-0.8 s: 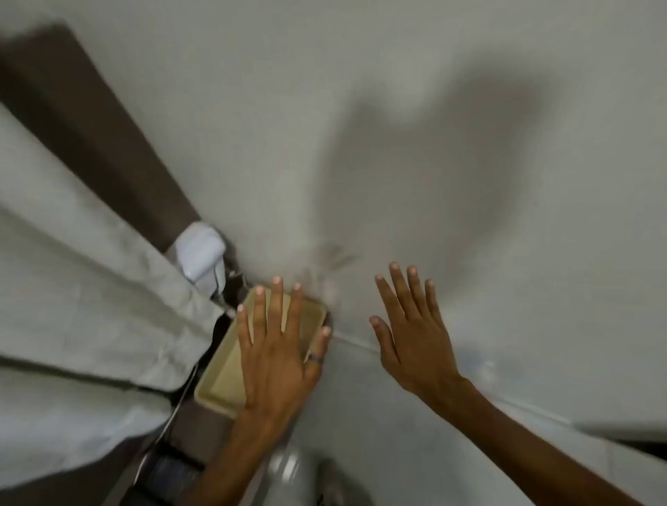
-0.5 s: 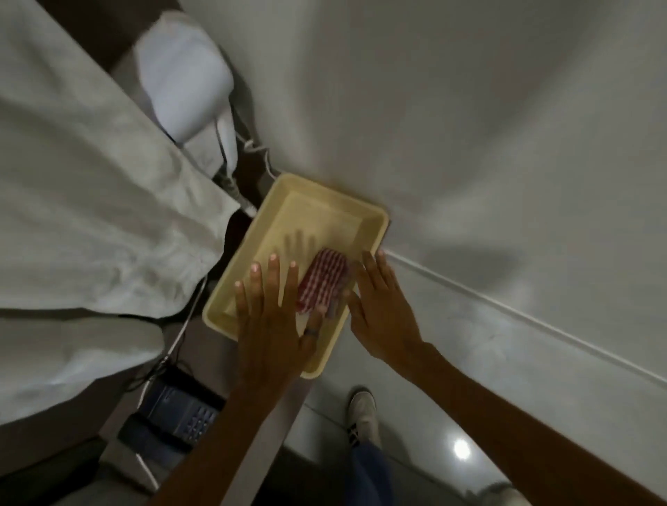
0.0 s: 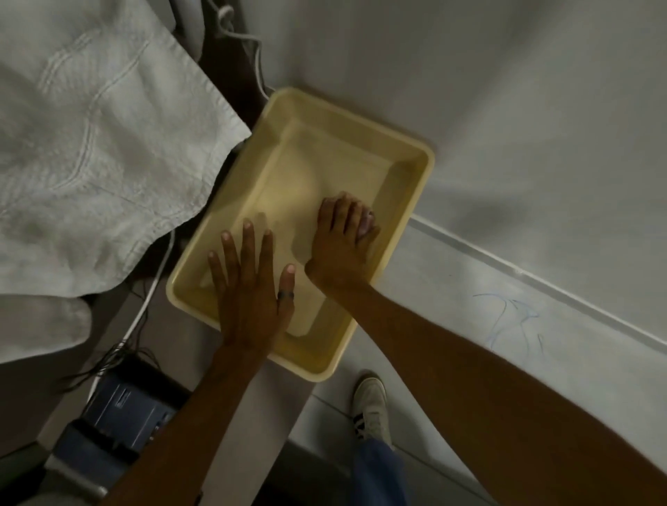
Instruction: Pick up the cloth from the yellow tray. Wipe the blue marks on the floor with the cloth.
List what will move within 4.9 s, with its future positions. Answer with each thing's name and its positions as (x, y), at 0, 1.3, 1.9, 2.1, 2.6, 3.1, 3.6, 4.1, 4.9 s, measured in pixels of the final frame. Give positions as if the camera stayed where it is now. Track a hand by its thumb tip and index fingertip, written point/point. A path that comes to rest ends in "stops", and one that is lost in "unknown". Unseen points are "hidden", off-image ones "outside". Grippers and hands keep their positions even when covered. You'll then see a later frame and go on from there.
red and white checkered cloth: (346, 227) (524, 381) (535, 361) (554, 353) (538, 333) (517, 316) (501, 332) (514, 371) (514, 310)
left hand: (286, 266)/(260, 231) (459, 342)/(453, 317) stops
right hand: (317, 259)/(333, 202) (504, 381)/(517, 360) (513, 357)/(530, 339) (543, 342)/(565, 332) (522, 323)/(538, 306) (493, 304)/(507, 287) (484, 331)/(494, 310) (497, 376)/(505, 353) (494, 301)/(509, 285)

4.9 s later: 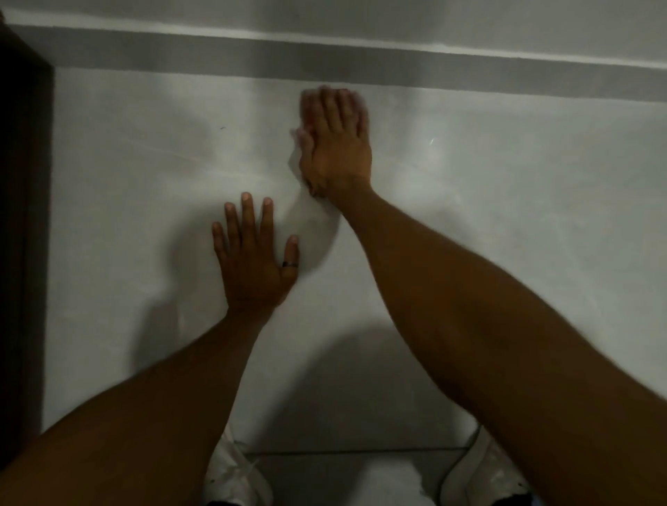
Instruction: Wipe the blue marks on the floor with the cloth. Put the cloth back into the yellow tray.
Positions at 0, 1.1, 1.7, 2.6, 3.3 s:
red and white checkered cloth: (332, 123) (454, 172) (349, 230) (349, 246) hidden
left hand: (289, 235)/(259, 198) (288, 234)/(259, 196) (286, 235)/(259, 198) (251, 181)/(295, 240) unknown
right hand: (299, 128)/(315, 88) (436, 157)/(476, 138) (343, 257)/(325, 215) (365, 247)/(335, 221) unknown

